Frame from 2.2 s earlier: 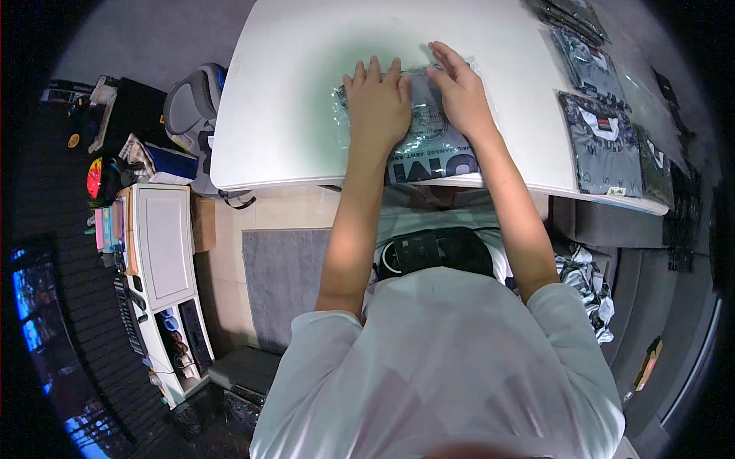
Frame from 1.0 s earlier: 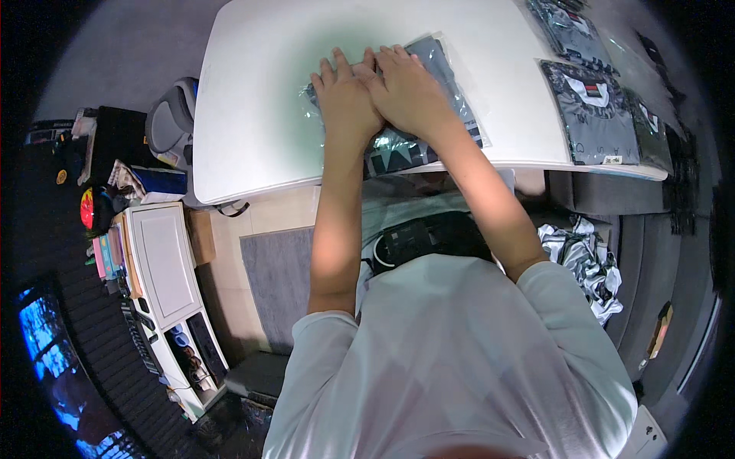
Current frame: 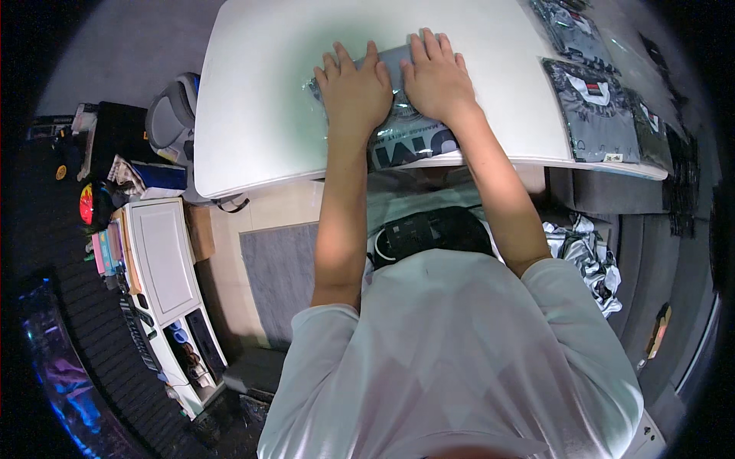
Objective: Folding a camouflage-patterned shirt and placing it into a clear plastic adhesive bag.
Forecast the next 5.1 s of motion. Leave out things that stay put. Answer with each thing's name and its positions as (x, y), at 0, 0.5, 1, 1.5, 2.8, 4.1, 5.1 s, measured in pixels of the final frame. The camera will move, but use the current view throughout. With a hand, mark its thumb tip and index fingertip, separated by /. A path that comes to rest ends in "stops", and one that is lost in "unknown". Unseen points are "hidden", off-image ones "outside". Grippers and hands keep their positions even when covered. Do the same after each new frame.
gray camouflage shirt in clear bag: (393, 107) (404, 102) (406, 110) outside (394, 54) (518, 164) (609, 113)
left hand: (381, 63)/(369, 42) (379, 66)/(367, 47) (338, 74)/(327, 70) (315, 73)/(325, 46) (372, 30)/(342, 15) (310, 106)/(306, 93) (441, 104)/(442, 80)
right hand: (406, 62)/(418, 35) (405, 64)/(419, 39) (410, 62)/(424, 43) (468, 64)/(460, 40) (384, 30)/(406, 7) (536, 177)/(520, 166) (607, 115)/(619, 108)

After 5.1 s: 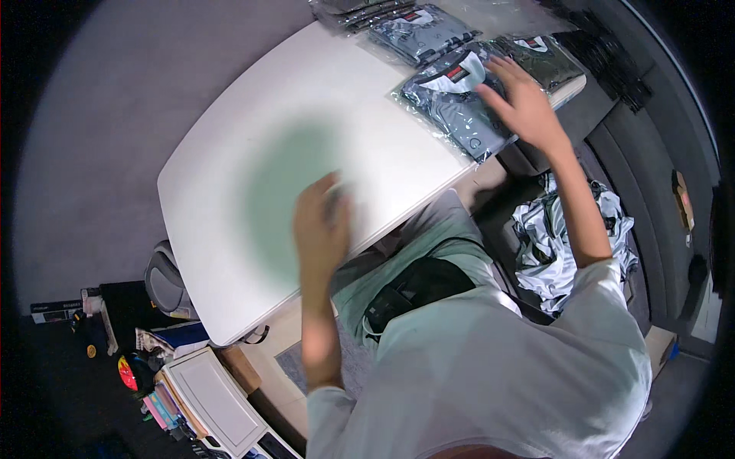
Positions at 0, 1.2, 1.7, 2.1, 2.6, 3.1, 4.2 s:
gray camouflage shirt in clear bag: (462, 101) (484, 100) (483, 93) stops
empty clear plastic bag: hidden hidden (504, 6) (320, 40) (346, 85) (343, 96) (358, 71)
left hand: (340, 199)/(329, 179) (422, 90)/(423, 73) (425, 91)/(424, 73) (419, 89)/(420, 74) (238, 106)/(265, 93) (272, 119)/(271, 114) (264, 108)/(271, 103)
right hand: (481, 90)/(491, 70) (446, 86)/(468, 51) (475, 13)/(476, 8) (407, 118)/(381, 96) (437, 129)/(406, 120) (429, 158)/(413, 146) (474, 31)/(469, 36)

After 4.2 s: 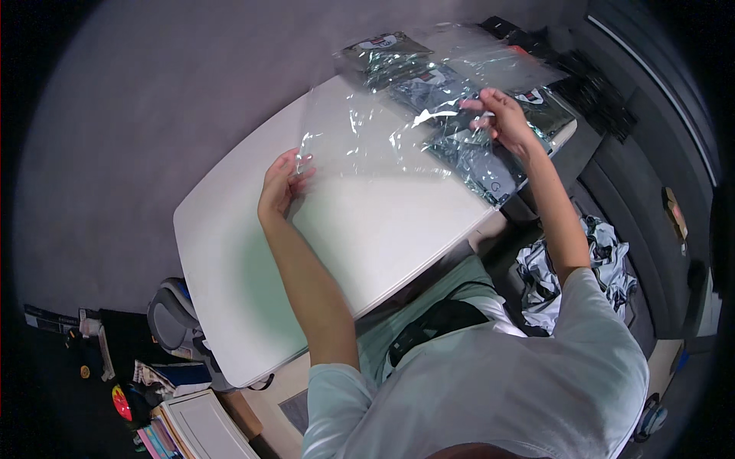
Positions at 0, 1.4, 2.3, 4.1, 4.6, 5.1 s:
empty clear plastic bag: (385, 129) (482, 65) (558, 83) (596, 114) (597, 121) (594, 123)
empty clear plastic bag: (505, 69) (505, 69) (505, 69) (492, 78) (495, 71) (499, 70)
left hand: (294, 157)/(298, 153) (297, 159)/(299, 154) (418, 97)/(427, 82) (458, 82)/(449, 69) (464, 43)/(463, 42) (489, 81)/(477, 70)
right hand: (485, 92)/(480, 97) (529, 59)/(525, 56) (601, 83)/(599, 73) (645, 134)/(646, 120) (647, 139)/(648, 125) (642, 143)/(643, 129)

